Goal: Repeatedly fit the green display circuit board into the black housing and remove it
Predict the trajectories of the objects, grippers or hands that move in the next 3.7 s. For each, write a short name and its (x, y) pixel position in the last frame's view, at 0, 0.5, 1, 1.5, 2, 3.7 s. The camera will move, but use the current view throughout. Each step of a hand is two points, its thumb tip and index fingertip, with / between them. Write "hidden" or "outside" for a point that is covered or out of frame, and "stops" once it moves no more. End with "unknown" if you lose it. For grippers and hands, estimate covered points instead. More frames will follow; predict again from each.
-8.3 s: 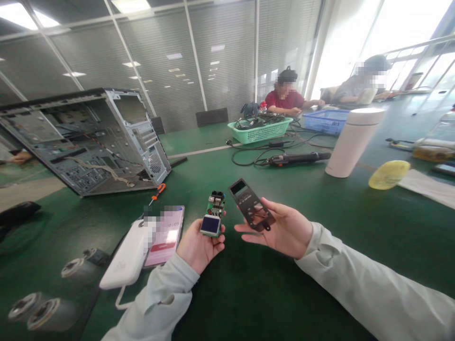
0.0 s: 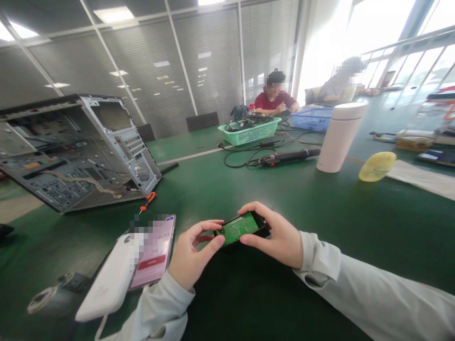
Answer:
green display circuit board: (239, 228) (236, 229) (228, 237) (210, 227) (205, 223) (208, 216)
black housing: (242, 232) (251, 231) (253, 231) (253, 215) (248, 215) hidden
left hand: (223, 235)/(220, 230) (224, 234)/(222, 230) (228, 243)/(228, 237) (207, 226)/(227, 232) (202, 228)/(220, 221) (199, 221)/(214, 219)
right hand: (240, 237)/(240, 216) (239, 234)/(241, 215) (240, 232)/(239, 220) (250, 205)/(253, 200) (254, 205)/(245, 218) (352, 220)/(346, 189)

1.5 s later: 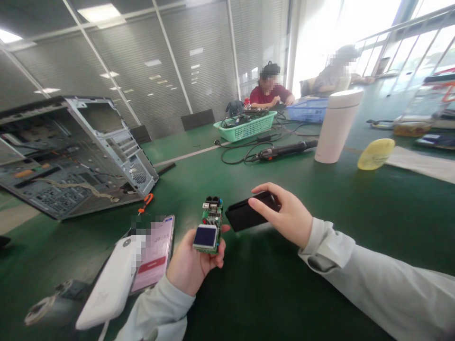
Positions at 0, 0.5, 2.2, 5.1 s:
green display circuit board: (209, 225) (203, 222) (207, 215) (368, 175)
black housing: (252, 211) (247, 212) hidden (369, 184)
left hand: (205, 225)/(227, 230) (201, 227)/(219, 219) (197, 220)/(213, 217) (204, 228)/(208, 219)
right hand: (248, 201)/(252, 196) (253, 200)/(244, 215) (353, 210)/(345, 178) (375, 192)/(372, 173)

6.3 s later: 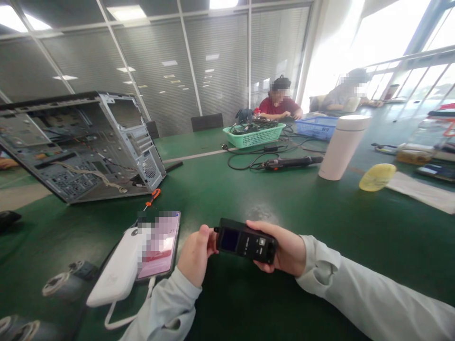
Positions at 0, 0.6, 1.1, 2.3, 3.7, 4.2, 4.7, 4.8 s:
green display circuit board: (240, 242) (241, 223) (242, 226) (216, 218) (209, 219) (210, 219) (219, 214) (220, 216)
black housing: (246, 242) (245, 226) (247, 230) (253, 234) (258, 216) (309, 217) (416, 218) (416, 218)
left hand: (209, 222)/(220, 251) (230, 234)/(226, 222) (228, 232)/(225, 226) (206, 217)/(214, 217) (205, 225)/(223, 225) (205, 222)/(225, 223) (216, 218)/(222, 218) (222, 221)/(221, 220)
right hand: (243, 218)/(244, 245) (247, 234)/(246, 209) (245, 236)/(246, 215) (249, 222)/(252, 209) (264, 225)/(260, 206) unknown

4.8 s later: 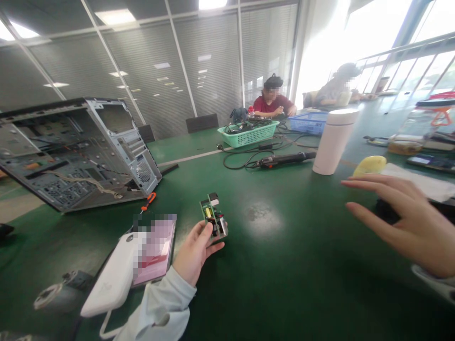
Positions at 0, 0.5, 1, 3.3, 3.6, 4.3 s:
green display circuit board: (214, 218) (227, 236) (236, 236) hidden hidden (230, 238)
black housing: (391, 210) (391, 210) (391, 210) hidden hidden (224, 245)
left hand: (217, 223)/(216, 221) (228, 246)/(227, 228) (221, 238)/(216, 215) (206, 228)/(216, 220) (213, 231)/(218, 219) (205, 228)/(211, 220)
right hand: (353, 208)/(343, 186) (233, 249)/(227, 221) (239, 224)/(240, 235) unknown

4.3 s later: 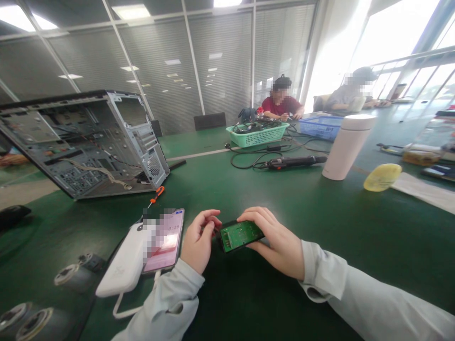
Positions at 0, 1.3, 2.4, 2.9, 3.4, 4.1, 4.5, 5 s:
green display circuit board: (240, 234) hidden (252, 225) (247, 230) (225, 212) (217, 223) stops
black housing: (242, 237) (251, 229) (255, 228) (260, 231) (257, 221) (267, 206) (255, 216) (345, 215)
left hand: (214, 222)/(220, 215) (217, 220)/(228, 215) (234, 234)/(234, 226) (242, 244)/(236, 217) (220, 217)/(226, 217) (216, 224)/(234, 227) stops
right hand: (249, 239)/(239, 224) (250, 214)/(248, 225) (252, 237)/(252, 214) (250, 241)/(251, 218) (254, 232)/(254, 198) (267, 195)/(255, 211) (258, 207)/(244, 227) (352, 224)/(341, 201)

